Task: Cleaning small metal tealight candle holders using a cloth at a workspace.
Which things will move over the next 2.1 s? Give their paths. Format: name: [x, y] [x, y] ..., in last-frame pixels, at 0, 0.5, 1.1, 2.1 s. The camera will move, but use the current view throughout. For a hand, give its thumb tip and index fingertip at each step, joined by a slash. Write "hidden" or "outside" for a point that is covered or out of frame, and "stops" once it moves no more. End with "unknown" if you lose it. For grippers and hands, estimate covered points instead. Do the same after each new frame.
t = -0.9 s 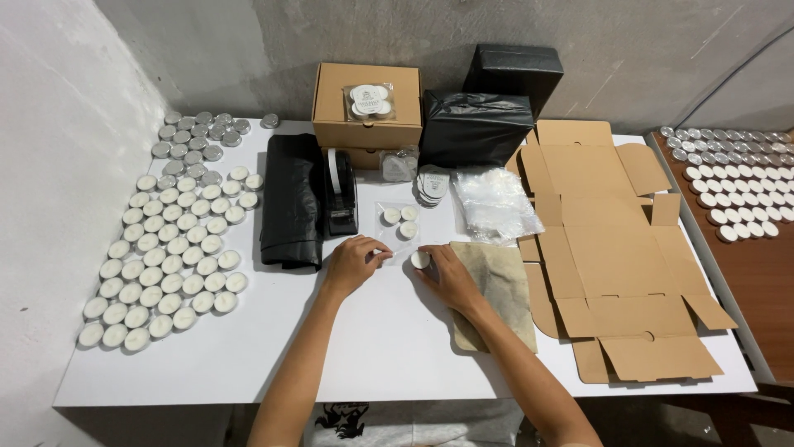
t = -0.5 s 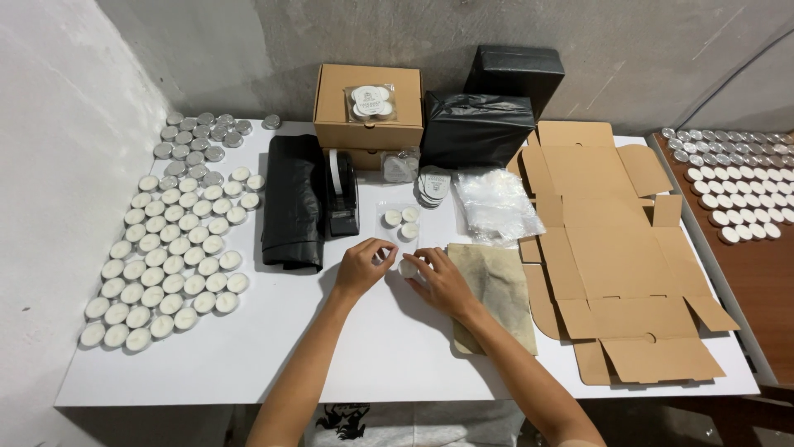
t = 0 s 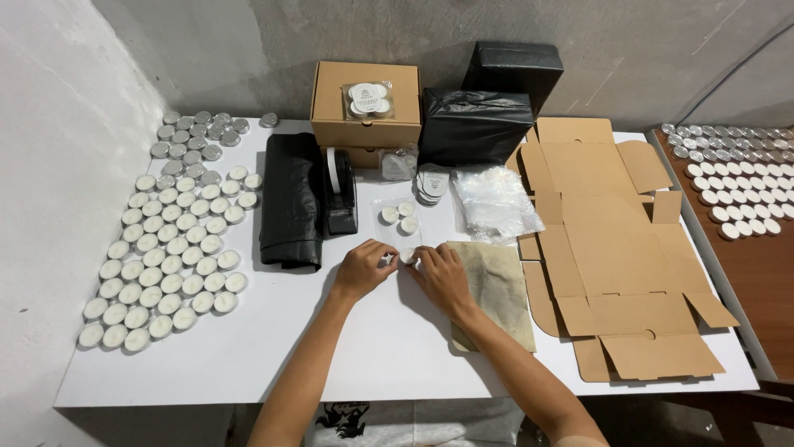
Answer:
white tealight candle: [408, 256] [390, 232] stops
left hand: [397, 256]/[396, 254] [392, 255]/[392, 255] [387, 253]/[388, 246] [377, 250]/[383, 245]
right hand: [410, 266]/[415, 258] [405, 271]/[403, 255] [398, 282]/[400, 253] [438, 215]/[437, 200]

